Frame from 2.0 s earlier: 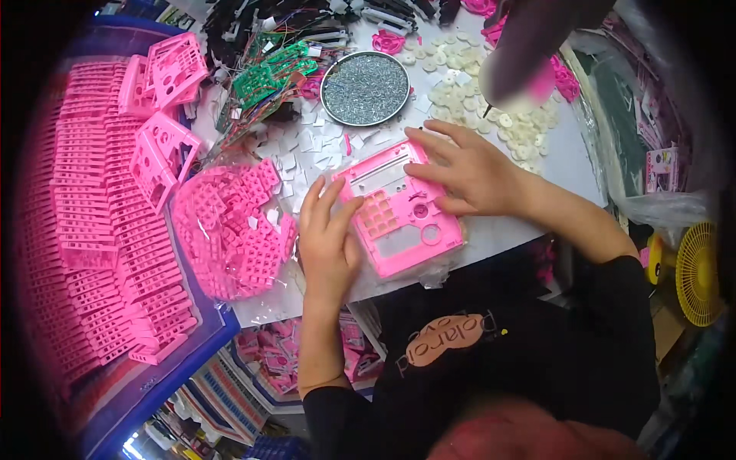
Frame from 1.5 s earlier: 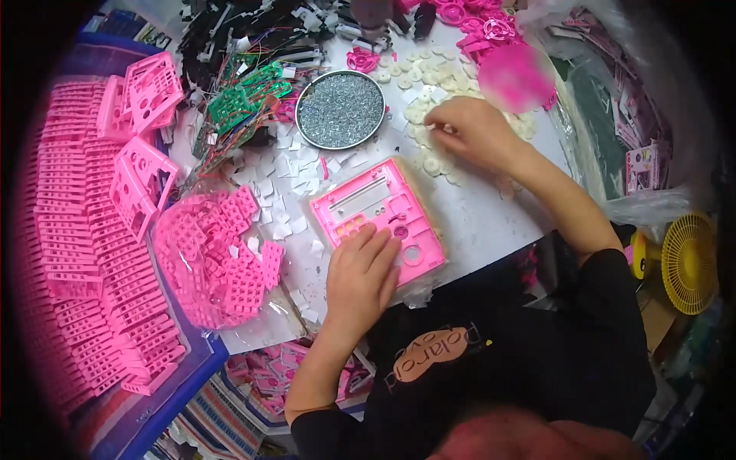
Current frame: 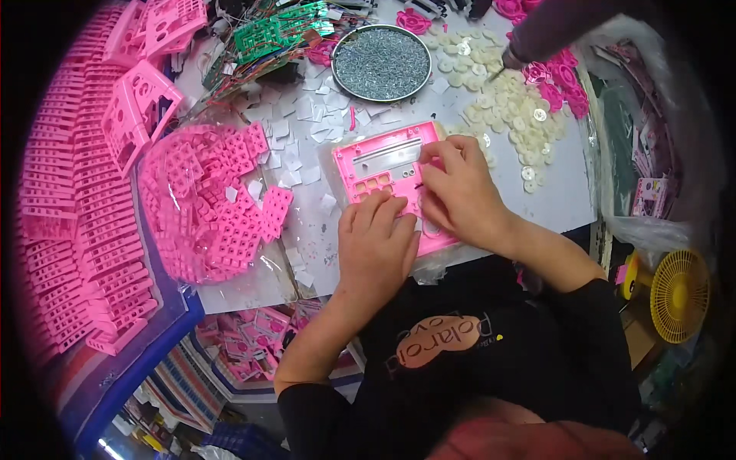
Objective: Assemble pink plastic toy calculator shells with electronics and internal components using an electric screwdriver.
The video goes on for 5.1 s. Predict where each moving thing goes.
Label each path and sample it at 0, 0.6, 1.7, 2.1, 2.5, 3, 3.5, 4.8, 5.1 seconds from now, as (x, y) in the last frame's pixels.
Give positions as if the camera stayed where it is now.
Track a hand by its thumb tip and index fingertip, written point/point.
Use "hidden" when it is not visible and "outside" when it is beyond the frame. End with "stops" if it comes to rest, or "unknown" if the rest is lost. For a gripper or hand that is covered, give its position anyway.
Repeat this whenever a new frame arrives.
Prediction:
electric screwdriver: (560, 24) hidden (652, 197) (650, 210) (653, 207) (648, 212) (646, 214) (659, 242) (549, 182)
left hand: (412, 234)/(410, 218) (379, 77)/(375, 82) (433, 211)/(433, 204) (426, 221)/(432, 214) (427, 220)/(431, 212) (431, 221)/(435, 213) (430, 220)/(431, 212) (411, 227)/(419, 217) (414, 225)/(416, 215)
right hand: (427, 193)/(427, 180) (436, 195)/(437, 179) (537, 231)/(533, 163) (538, 252)/(549, 196) (560, 251)/(560, 190) (563, 261)/(546, 190) (551, 259)/(542, 190) (566, 295)/(552, 219) (446, 211)/(448, 172)

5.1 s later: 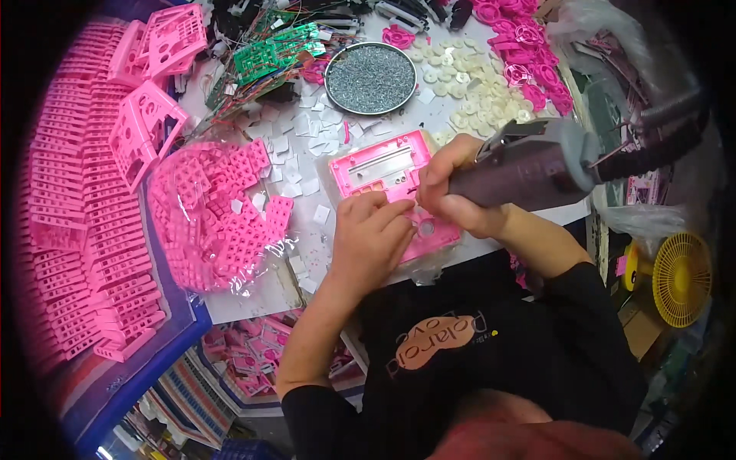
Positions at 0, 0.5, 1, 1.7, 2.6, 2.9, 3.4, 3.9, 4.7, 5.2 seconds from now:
electric screwdriver: (523, 172) (480, 195) (475, 195) (566, 191) (534, 1) outside stops
pink keypad button grid: (277, 216) (277, 216) (277, 216) (277, 216) (272, 216) (241, 218) (374, 270) (373, 204) stops
pink calculator shell: (146, 131) (146, 131) (146, 131) (146, 131) (146, 131) (146, 131) (146, 131) (146, 131) (142, 132) (176, 139)
left hand: (408, 229)/(409, 219) (408, 232)/(412, 225) (408, 234)/(409, 228) (423, 252)/(422, 247) (280, 214)/(267, 221) (220, 217)/(241, 204) (341, 250)/(358, 241) (373, 240)/(375, 221) (138, 163)/(137, 176) (171, 225)/(179, 221)
right hand: (432, 209)/(431, 173) (424, 222)/(422, 195) (424, 219)/(420, 191) (518, 265)/(494, 207) (483, 39)/(465, 19) (527, 34)/(549, 4) (404, 272)/(381, 268) (378, 194)/(372, 172) (403, 276)/(367, 214) (358, 209)/(330, 135)

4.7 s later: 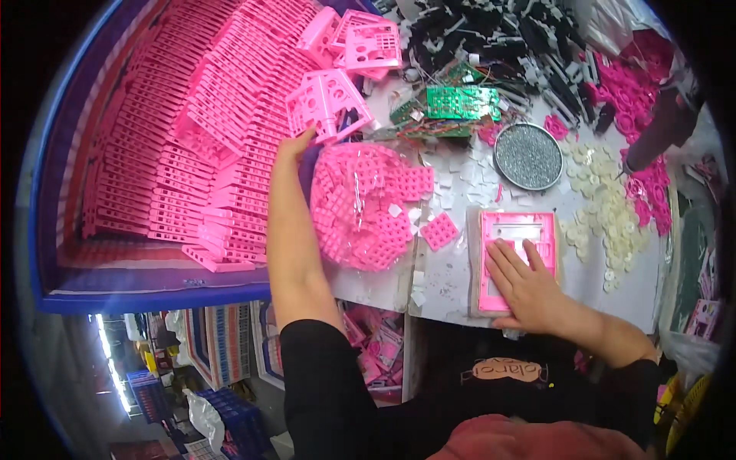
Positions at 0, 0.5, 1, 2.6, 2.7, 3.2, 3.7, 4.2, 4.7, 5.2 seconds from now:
pink calculator shell: (328, 106) (401, 138) (505, 265) (307, 188) stops
green and brown circuit board with wires: (449, 102) (449, 102) (449, 102) (449, 102) (451, 103) (394, 60) (380, 78) (465, 238) (447, 238) (512, 324)
left hand: (313, 128)/(305, 137) (361, 192)/(366, 193) (472, 278)/(456, 228) (411, 98)/(385, 89) (450, 91)/(420, 93) (394, 50)/(391, 49) (384, 76)/(372, 56) (444, 246)/(450, 229) (435, 247)/(450, 223) (500, 325)/(510, 317)
right hand: (495, 322)/(493, 261) (502, 250)/(501, 190) (534, 293)/(528, 267) unknown

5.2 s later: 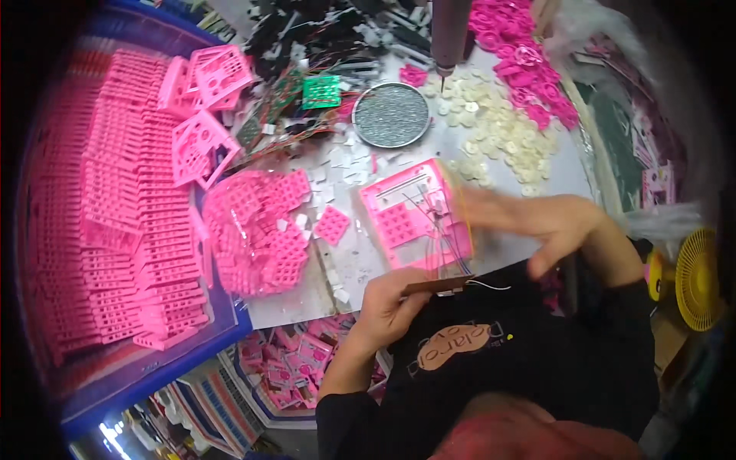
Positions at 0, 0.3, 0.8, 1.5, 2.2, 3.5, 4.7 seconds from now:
electric screwdriver: (450, 29) (450, 29) (450, 29) (450, 29) (450, 29) (450, 29) (456, 148)
green and brown circuit board with wires: (437, 285) (433, 258) (405, 224) (401, 222) (402, 222) (403, 222) (390, 229)
left hand: (424, 292)/(431, 280) (434, 302)/(429, 269) (405, 305)/(387, 270) (404, 261)/(401, 241) (387, 135)/(379, 131) (409, 244)/(407, 237) (415, 239)/(413, 233)
right hand: (519, 272)/(471, 216) (447, 258)/(424, 242) (411, 213)/(398, 202) (410, 209)/(398, 192) (423, 258)/(408, 224) (478, 15)/outside (392, 206)/(389, 184)

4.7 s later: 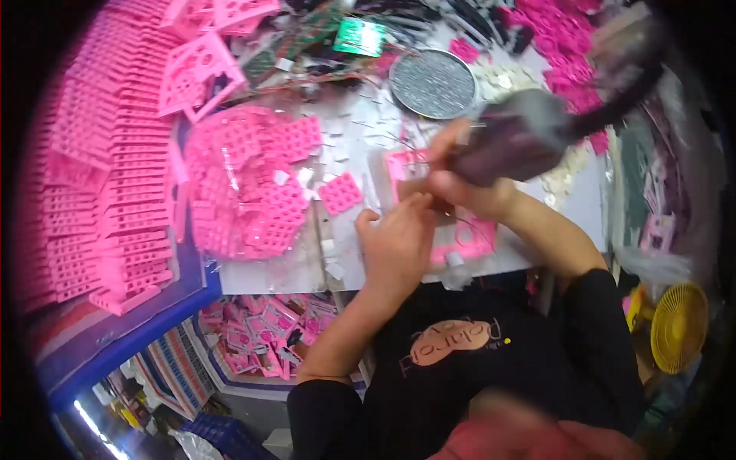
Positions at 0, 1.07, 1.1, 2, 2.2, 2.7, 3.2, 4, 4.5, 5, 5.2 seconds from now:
electric screwdriver: (508, 140) (601, 131) (592, 130) (476, 159) (491, 130) (545, 176) (506, 195) hidden hidden (580, 87) (580, 87)
left hand: (429, 224)/(429, 217) (421, 72)/(412, 71) (419, 70)/(408, 70) (386, 231)/(377, 234) (398, 223)/(388, 222) (420, 229)/(414, 221) (439, 273)/(435, 264) (424, 240)/(417, 235) (426, 236)/(421, 231) (418, 242)/(416, 235) (420, 241)/(418, 233)
right hand: (430, 185)/(430, 159) (538, 140)/(534, 113) (533, 143)/(529, 115) (379, 204)/(390, 185) (387, 203)/(392, 176) (432, 227)/(440, 198) (414, 243)/(416, 223) (430, 226)/(427, 219) (440, 226)/(437, 220) stops

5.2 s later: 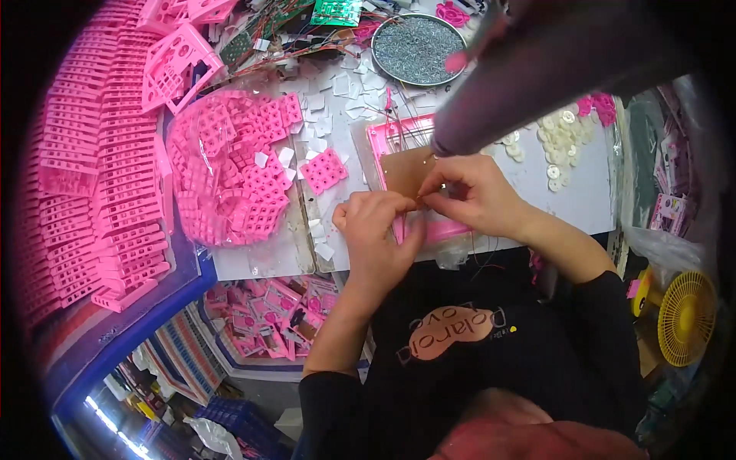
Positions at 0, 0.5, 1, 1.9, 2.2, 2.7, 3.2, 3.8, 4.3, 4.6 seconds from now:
left hand: (413, 216)/(410, 208) (414, 214)/(411, 211) (411, 213)/(411, 209) (409, 214)/(408, 202) (410, 206)/(407, 194) (389, 262)/(384, 263) (410, 229)/(415, 216) (454, 215)/(468, 207) (451, 244)/(458, 233) (449, 241)/(454, 231)
right hand: (429, 202)/(427, 193) (429, 216)/(422, 199) (429, 211)/(426, 197) (429, 227)/(421, 215) (433, 232)/(426, 222) (434, 234)/(421, 212) (442, 238)/(430, 207) (444, 279)/(450, 267) (482, 242)/(482, 234) (478, 246)/(479, 233)

